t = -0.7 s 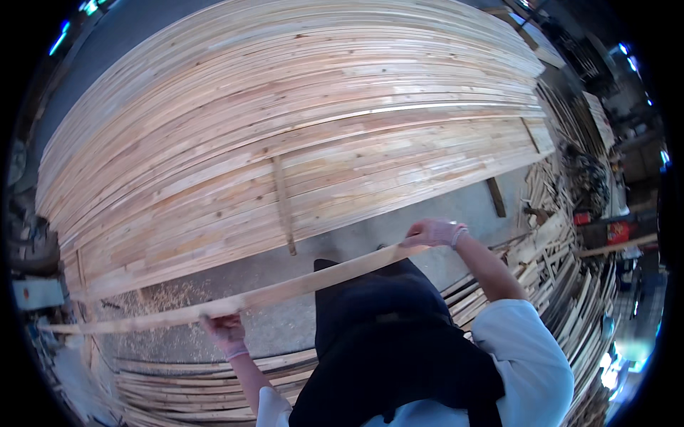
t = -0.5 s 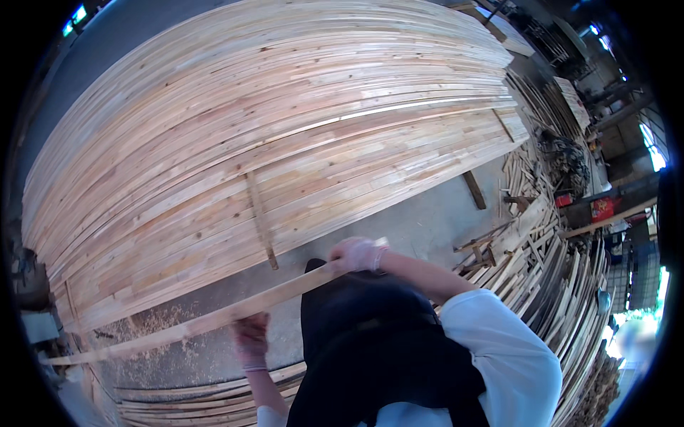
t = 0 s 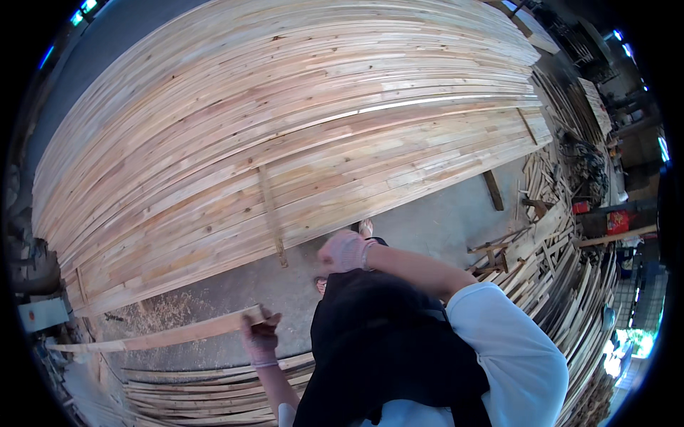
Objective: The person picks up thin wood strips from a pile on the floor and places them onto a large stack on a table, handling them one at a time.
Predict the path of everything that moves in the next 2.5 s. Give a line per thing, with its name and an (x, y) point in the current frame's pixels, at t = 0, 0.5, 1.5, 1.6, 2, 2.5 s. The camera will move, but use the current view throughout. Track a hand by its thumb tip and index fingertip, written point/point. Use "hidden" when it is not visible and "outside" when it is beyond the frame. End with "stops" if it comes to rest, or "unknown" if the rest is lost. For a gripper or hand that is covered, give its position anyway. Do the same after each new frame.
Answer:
long thin wood strip: (155, 339) (96, 309) hidden hidden hidden hidden
long thin wood strip with a dark knot: hidden (329, 200) (296, 208) (294, 223) (282, 270) (280, 287)
left hand: (241, 319)/(255, 306) (263, 295)/(275, 279) (294, 267)/(308, 260) (294, 263)/(307, 255) (298, 265)/(308, 257) (294, 289)/(294, 283)
right hand: (324, 271)/(330, 262) (371, 181)/(376, 181) (406, 175)/(405, 177) (416, 197)/(412, 195) (456, 250)/(451, 241) (480, 252)/(482, 238)

